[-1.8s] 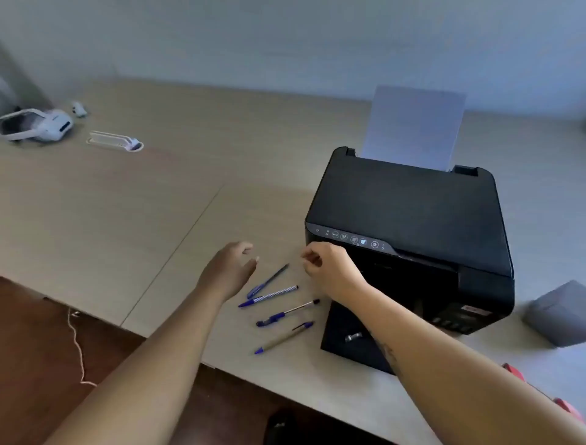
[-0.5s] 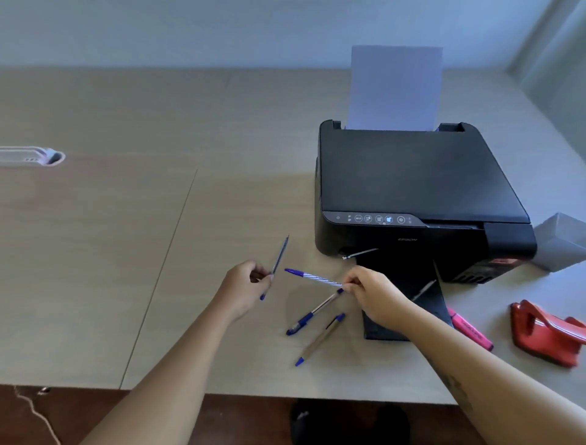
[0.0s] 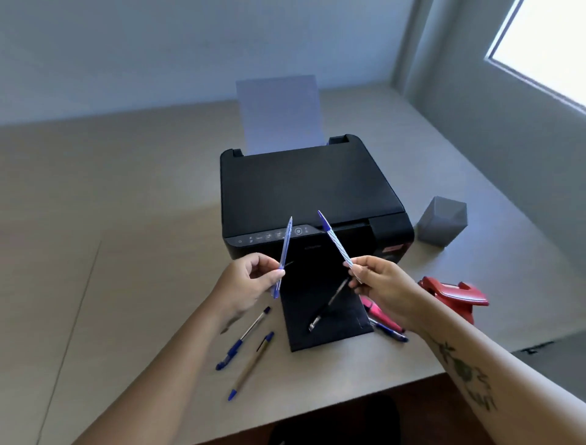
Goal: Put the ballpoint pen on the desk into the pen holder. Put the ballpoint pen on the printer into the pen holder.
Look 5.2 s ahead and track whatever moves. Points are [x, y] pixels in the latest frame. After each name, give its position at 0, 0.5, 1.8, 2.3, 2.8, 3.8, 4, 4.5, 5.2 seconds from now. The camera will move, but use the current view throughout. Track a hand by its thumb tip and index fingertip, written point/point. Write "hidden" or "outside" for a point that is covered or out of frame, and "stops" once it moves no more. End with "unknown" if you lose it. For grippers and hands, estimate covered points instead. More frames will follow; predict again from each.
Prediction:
translucent blue ballpoint pen: [284, 257] [446, 175] hidden hidden hidden hidden hidden hidden hidden
striped ballpoint pen with blue cap: [340, 246] [488, 169] [440, 208] stops
clear ballpoint pen with blue grip: [244, 339] [244, 339] [244, 339] [244, 339] [244, 339] [238, 335] [228, 339] [258, 268] [450, 179]
brown ballpoint pen with blue ends: [251, 366] [251, 366] [251, 366] [251, 366] [251, 366] [261, 360] [260, 361] [279, 267] [477, 182]
left hand: [281, 274]/[280, 272] [449, 191]/[439, 184] [460, 182]/[454, 186] [373, 188]/[368, 193] [259, 269]/[256, 273] [226, 349]/[228, 345] [221, 355]/[220, 352] [257, 282]/[254, 281] [454, 193]/[451, 188]
right hand: [352, 268]/[343, 268] [478, 194]/[478, 187] [490, 187]/[486, 187] [400, 188]/[403, 193] [290, 273]/[291, 276] [260, 351]/[260, 349] [258, 355]/[260, 353] [278, 264]/[278, 258] [486, 177]/[486, 171]

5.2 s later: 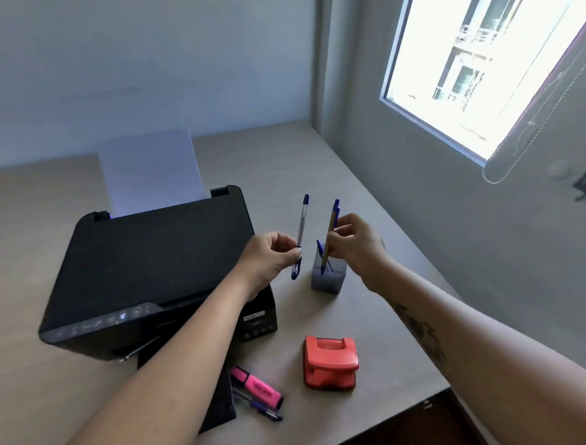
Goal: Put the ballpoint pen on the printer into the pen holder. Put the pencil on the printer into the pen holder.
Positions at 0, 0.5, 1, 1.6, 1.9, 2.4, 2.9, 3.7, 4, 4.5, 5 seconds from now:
clear ballpoint pen with blue grip: [300, 237] [327, 245] [343, 258] stops
brown ballpoint pen with blue ends: [330, 237] [350, 246] [335, 255] stops
dark pencil: [140, 349] [140, 349] [140, 349] [140, 349] [140, 349] [149, 342] [158, 341] [183, 351] [229, 329] [324, 239] [317, 231]
black and clear ballpoint pen: hidden hidden hidden hidden hidden [185, 392] [191, 394] [210, 385] [257, 349] [354, 267] [351, 240]
left hand: [300, 254]/[297, 249] [330, 245]/[328, 242] [326, 252]/[322, 252] [276, 283]/[274, 289] [209, 340]/[206, 346] [123, 375]/[129, 364] [136, 362]/[135, 360] [147, 385]/[148, 388] [196, 369]/[198, 370] [313, 279]/[314, 274] [325, 251]/[321, 250]
right hand: [330, 235]/[331, 228] [351, 243]/[353, 237] [348, 249]/[349, 248] [293, 278]/[294, 282] [234, 328]/[233, 334] [185, 383]/[193, 362] [195, 380]/[200, 384] [204, 378]/[210, 374] [254, 347]/[254, 341] [354, 268]/[353, 261] [353, 238]/[351, 236]

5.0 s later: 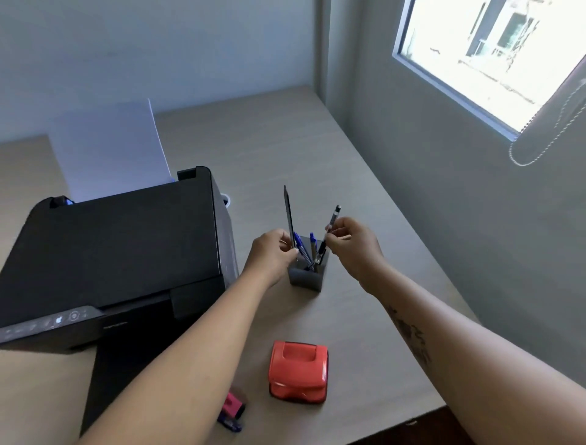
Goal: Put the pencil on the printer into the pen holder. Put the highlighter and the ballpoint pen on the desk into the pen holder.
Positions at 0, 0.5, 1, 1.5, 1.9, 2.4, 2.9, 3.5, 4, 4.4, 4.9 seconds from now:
dark pencil: [290, 223] [290, 244] stops
black and clear ballpoint pen: [327, 237] [308, 250] hidden hidden hidden hidden hidden hidden hidden hidden hidden
pink highlighter: [233, 405] [233, 405] [233, 405] [233, 405] [233, 405] [214, 393] [217, 395] [232, 389] [261, 330] [315, 276] [333, 252]
clear ballpoint pen with blue grip: [228, 421] [228, 421] [228, 421] [228, 421] [228, 421] [210, 418] [206, 421] [218, 428] [229, 384] [262, 294] [298, 254]
left hand: [297, 248]/[293, 246] [298, 253]/[296, 250] [280, 309]/[278, 312] [202, 396]/[201, 401] outside [204, 416]/[204, 432] [218, 415]/[213, 441] [234, 438]/[229, 435] [255, 386]/[253, 381] [281, 292]/[277, 290] [291, 248]/[285, 243]
right hand: [328, 235]/[327, 231] [330, 241]/[332, 235] [309, 278]/[307, 282] [238, 373]/[238, 377] [245, 398]/[241, 396] [237, 406]/[237, 396] [235, 412]/[245, 408] [247, 407]/[253, 402] [285, 337]/[286, 340] [348, 268]/[348, 270] [336, 234]/[337, 231]

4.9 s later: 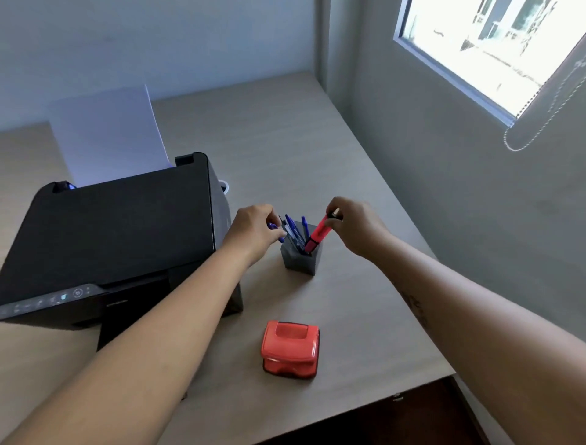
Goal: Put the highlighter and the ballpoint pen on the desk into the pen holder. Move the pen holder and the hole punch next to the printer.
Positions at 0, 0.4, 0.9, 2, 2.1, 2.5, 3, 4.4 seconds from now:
pink highlighter: [320, 233] [317, 235] [285, 241] stops
clear ballpoint pen with blue grip: [285, 234] [292, 235] [249, 238] [249, 238] [249, 238] [249, 238] [249, 238] hidden
gray pen holder: [301, 251] [301, 251] [301, 251] [294, 252] [289, 250] [278, 250] [272, 249] [241, 248]
red hole punch: [291, 349] [291, 349] [291, 349] [299, 339] [316, 325] [329, 283] [320, 253] [276, 255]
left hand: [284, 232]/[278, 227] [283, 230]/[281, 223] [278, 240]/[274, 227] [283, 253]/[274, 255] [280, 253]/[271, 254] [265, 252]/[258, 248] [253, 257]/[251, 257] [83, 255]/[64, 231]
right hand: [328, 218]/[329, 215] [323, 221]/[317, 216] [317, 240]/[319, 215] [276, 343]/[299, 341] [294, 328]/[316, 327] [309, 281]/[324, 274] [302, 252]/[317, 247] [147, 239]/[163, 207]

